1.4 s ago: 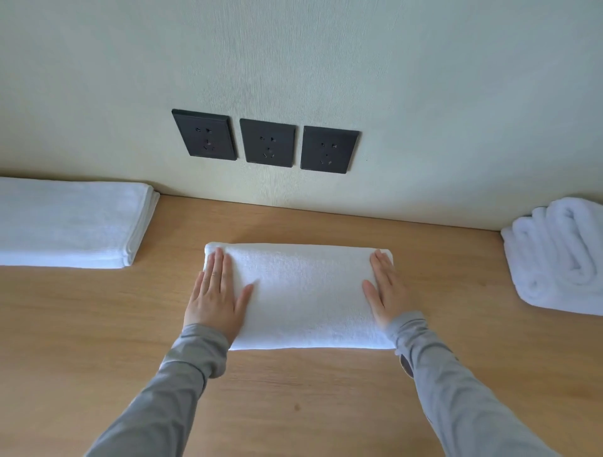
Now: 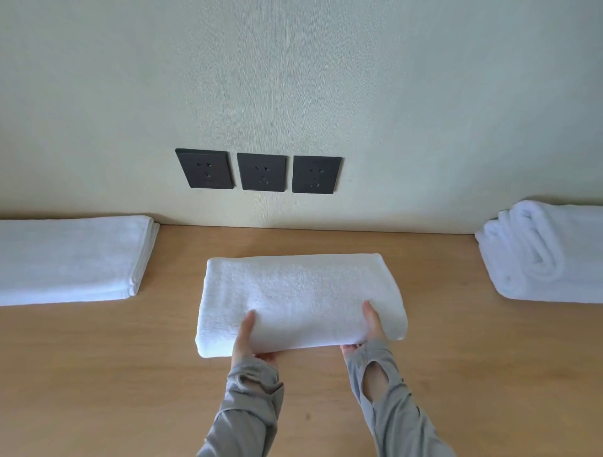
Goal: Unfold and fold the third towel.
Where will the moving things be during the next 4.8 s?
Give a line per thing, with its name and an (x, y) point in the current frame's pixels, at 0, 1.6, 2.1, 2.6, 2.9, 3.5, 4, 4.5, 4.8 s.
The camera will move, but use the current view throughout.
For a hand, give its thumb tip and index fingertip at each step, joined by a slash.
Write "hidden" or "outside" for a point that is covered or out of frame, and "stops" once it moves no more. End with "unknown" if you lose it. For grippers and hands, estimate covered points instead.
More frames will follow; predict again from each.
plain white folded towel: (301, 302) outside outside outside (3, 247) outside stops
left hand: (258, 309)/(260, 323) outside outside outside outside outside outside outside outside

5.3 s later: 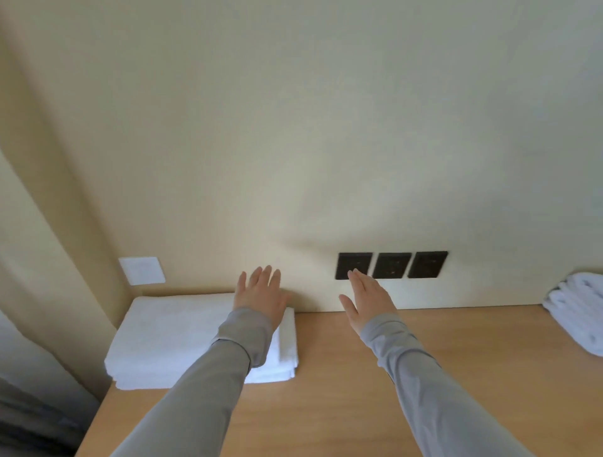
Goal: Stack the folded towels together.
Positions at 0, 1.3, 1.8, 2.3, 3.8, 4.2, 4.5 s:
white folded towel with embossed lettering: (586, 292) (586, 292) (586, 292) (586, 292) (582, 310) (575, 307) (578, 299)
left hand: (287, 286)/(277, 262) outside outside outside outside outside outside
right hand: (341, 290)/(349, 267) outside outside outside outside outside outside

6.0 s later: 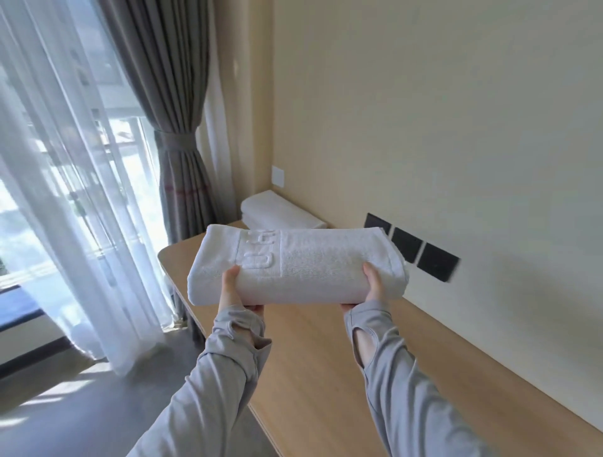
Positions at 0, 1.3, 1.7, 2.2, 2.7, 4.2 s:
white folded towel with embossed lettering: (300, 266) (236, 182) (257, 178) (270, 174) (275, 181) (280, 198)
left hand: (243, 262)/(247, 275) (203, 175)/(205, 185) (230, 169)/(233, 180) (252, 166)/(255, 177) (260, 178)/(264, 184) (268, 182)/(264, 194)
right hand: (358, 260)/(361, 270) (272, 185)/(277, 195) (291, 183)/(293, 194) (295, 185)/(298, 193) (294, 194)/(301, 205) (315, 210)/(324, 223)

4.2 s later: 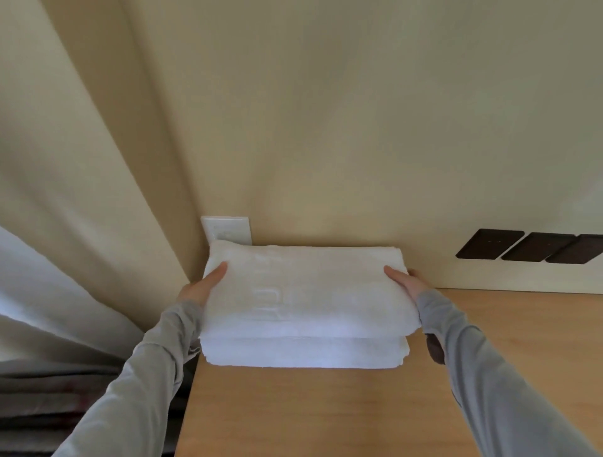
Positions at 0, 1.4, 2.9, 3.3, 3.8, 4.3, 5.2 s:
left hand: (229, 264)/(222, 284) (277, 272)/(270, 245) (302, 282)/(290, 253) (343, 253)/(327, 220) (570, 292)/(533, 238) outside outside
right hand: (381, 267)/(391, 272) (351, 278)/(357, 256) (322, 283)/(328, 255) (377, 268)/(390, 235) outside outside outside

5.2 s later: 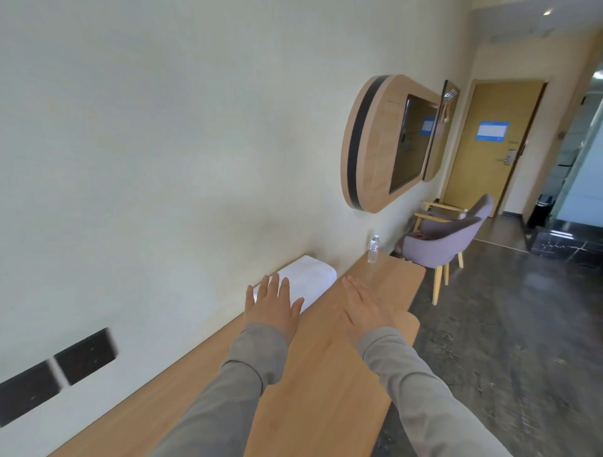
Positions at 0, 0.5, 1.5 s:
left hand: (298, 294)/(285, 271) (359, 272)/(342, 256) (308, 270)/(294, 264)
right hand: (337, 301)/(345, 272) (393, 269)/(394, 248) (335, 264)/(331, 252)

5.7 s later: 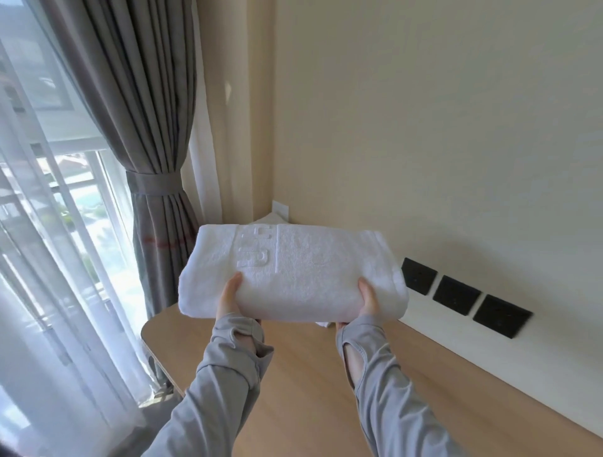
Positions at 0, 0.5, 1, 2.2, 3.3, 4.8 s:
white folded towel with embossed lettering: (294, 273) (294, 251) (275, 220) (296, 227) (294, 228) (291, 231)
left hand: (242, 270)/(240, 292) (246, 246)/(244, 268) (241, 210)/(243, 223) (269, 215)/(268, 228) (255, 207)/(247, 222) (280, 205)/(285, 194)
right hand: (353, 276)/(356, 289) (345, 255)/(343, 262) (318, 228)/(317, 233) (320, 238)/(327, 260) (329, 243)/(340, 255) (328, 227)/(345, 225)

